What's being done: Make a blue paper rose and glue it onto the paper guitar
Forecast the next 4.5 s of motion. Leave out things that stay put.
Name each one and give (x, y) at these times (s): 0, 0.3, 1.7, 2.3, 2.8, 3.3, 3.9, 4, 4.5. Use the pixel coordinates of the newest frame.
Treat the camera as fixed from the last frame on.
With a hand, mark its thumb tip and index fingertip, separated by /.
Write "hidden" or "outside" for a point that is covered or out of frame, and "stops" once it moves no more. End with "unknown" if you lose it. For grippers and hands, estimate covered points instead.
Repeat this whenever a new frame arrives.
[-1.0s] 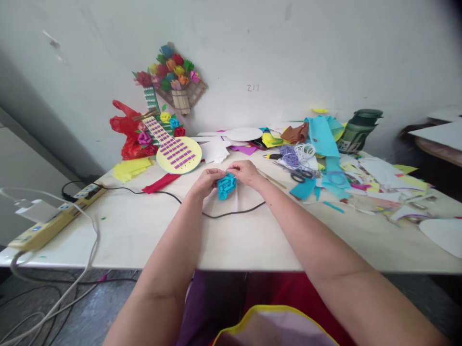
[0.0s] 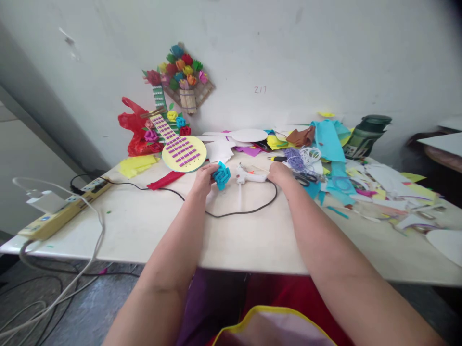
thin wooden stick: (265, 167) (262, 163) hidden (231, 170) (231, 171) (231, 171) (228, 170) stops
left hand: (220, 167)/(217, 171) (220, 168)/(218, 170) (227, 171)/(225, 173) (227, 171)/(226, 173) (224, 171)/(226, 172) (226, 171)/(225, 175) stops

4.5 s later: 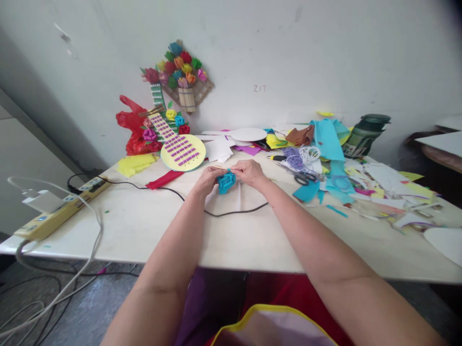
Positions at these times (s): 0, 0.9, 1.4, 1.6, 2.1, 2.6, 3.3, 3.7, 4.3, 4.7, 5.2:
blue paper rose: (227, 182) (225, 182) (226, 180) (226, 181) (226, 180) (226, 180) (226, 177) (226, 176) (226, 175) (224, 174) (218, 170)
thin wooden stick: (226, 168) (226, 168) (227, 169) (227, 170) (228, 169) (231, 169) (229, 169) (231, 168) (231, 165) (232, 165) (263, 160)
left hand: (228, 172)/(227, 175) (227, 168)/(225, 174) (227, 170)/(225, 175) (227, 172)/(227, 173) (225, 173)/(226, 173) (225, 169)/(225, 173) (225, 172)/(225, 173) (225, 169)/(227, 170) (228, 173)/(226, 164) (227, 172)/(224, 164) (222, 167)/(218, 161)
right hand: (231, 171)/(229, 172) (229, 170)/(227, 174) (231, 171)/(228, 170) (233, 173)/(228, 171) (234, 173)/(227, 170) (234, 173)/(226, 169) (235, 173)/(229, 169) (235, 172)/(228, 169) (235, 170)/(229, 166) (235, 170)/(231, 166) (264, 163)/(261, 163)

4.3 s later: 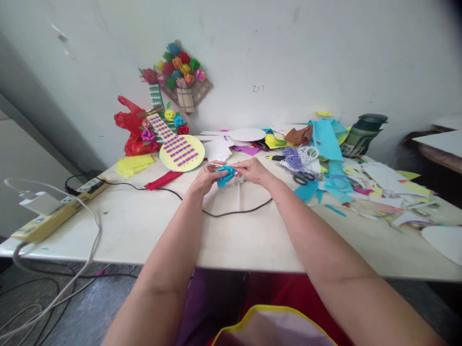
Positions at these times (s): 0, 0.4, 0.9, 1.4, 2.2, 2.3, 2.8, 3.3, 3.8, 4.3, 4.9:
blue paper rose: (225, 175) (223, 174) (217, 171) (216, 169) (221, 170) (221, 170) (222, 171) (224, 172) (224, 172) (223, 169) (222, 167)
white hot glue gun: (240, 178) (240, 178) (240, 178) (240, 178) (256, 151) (259, 149) (253, 154) (253, 156) (253, 157) (251, 156) (249, 155)
thin wooden stick: (230, 165) (231, 165) (262, 160) hidden hidden hidden hidden hidden hidden hidden hidden
right hand: (234, 170)/(228, 166) (234, 170)/(230, 166) (263, 163)/(260, 163) (261, 167)/(258, 163) (251, 162)/(254, 162) (252, 159)/(254, 162) (252, 168)/(254, 173) (251, 169)/(253, 174) (251, 170)/(254, 174) (248, 170)/(252, 170) (245, 169)/(249, 167)

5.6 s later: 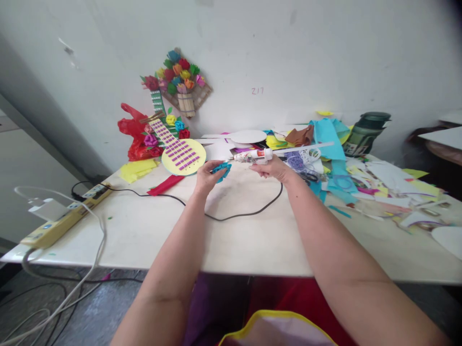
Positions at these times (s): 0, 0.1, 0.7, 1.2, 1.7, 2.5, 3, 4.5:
blue paper rose: (222, 171) (222, 171) (215, 169) (220, 169) (220, 168) (229, 170) (231, 176) (230, 174)
white hot glue gun: (256, 155) (258, 153) (251, 173) (245, 176) (241, 181) (241, 181) (241, 181) hidden
left hand: (227, 170)/(224, 163) (226, 169)/(223, 163) (212, 163)/(210, 158) (218, 165)/(214, 160) (217, 162)/(210, 160) (227, 171)/(220, 165) (231, 179)/(227, 170) (226, 174)/(226, 167)
right hand: (250, 168)/(257, 170) (251, 166)/(257, 168) (246, 179)/(248, 174) (246, 183)/(244, 174) (232, 176)/(232, 177) (238, 172)/(238, 171) (237, 171)/(238, 173) (232, 174)/(231, 170)

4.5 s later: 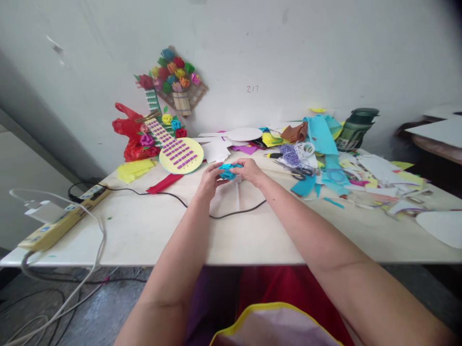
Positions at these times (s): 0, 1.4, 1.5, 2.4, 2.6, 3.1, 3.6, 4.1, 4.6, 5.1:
blue paper rose: (228, 171) (219, 170) (219, 170) (218, 172) (218, 172) (219, 173) (217, 173) (220, 173) (222, 174) (224, 175)
left hand: (224, 171)/(224, 164) (205, 159)/(222, 162) (206, 160)/(222, 162) (208, 161)/(223, 162) (208, 161)/(223, 163) (208, 161)/(223, 165) (207, 162)/(220, 166) (210, 161)/(225, 164) (214, 161)/(227, 168) (215, 161)/(229, 170)
right hand: (230, 171)/(229, 167) (225, 174)/(222, 173) (226, 174)/(223, 173) (226, 176)/(223, 175) (226, 176)/(223, 175) (225, 175)/(224, 176) (225, 174)/(222, 175) (225, 171)/(223, 169) (227, 168)/(226, 170) (229, 167)/(227, 165)

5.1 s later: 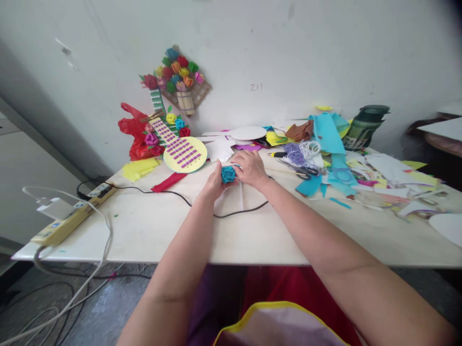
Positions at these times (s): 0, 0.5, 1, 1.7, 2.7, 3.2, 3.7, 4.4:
thin wooden stick: (282, 170) (282, 170) (282, 170) (282, 170) (282, 170) (282, 170) (282, 170) (267, 166)
left hand: (219, 160)/(233, 169) (220, 160)/(233, 170) (221, 160)/(233, 170) (226, 164)/(233, 170) (230, 170)/(229, 165) (233, 174)/(228, 163) (234, 175)/(232, 165) (230, 171)/(228, 166)
right hand: (233, 166)/(231, 164) (232, 171)/(231, 170) (234, 171)/(230, 171) (234, 169)/(232, 171) (239, 159)/(239, 160) (237, 165)/(237, 166) (245, 157)/(244, 158) (274, 170)/(272, 166)

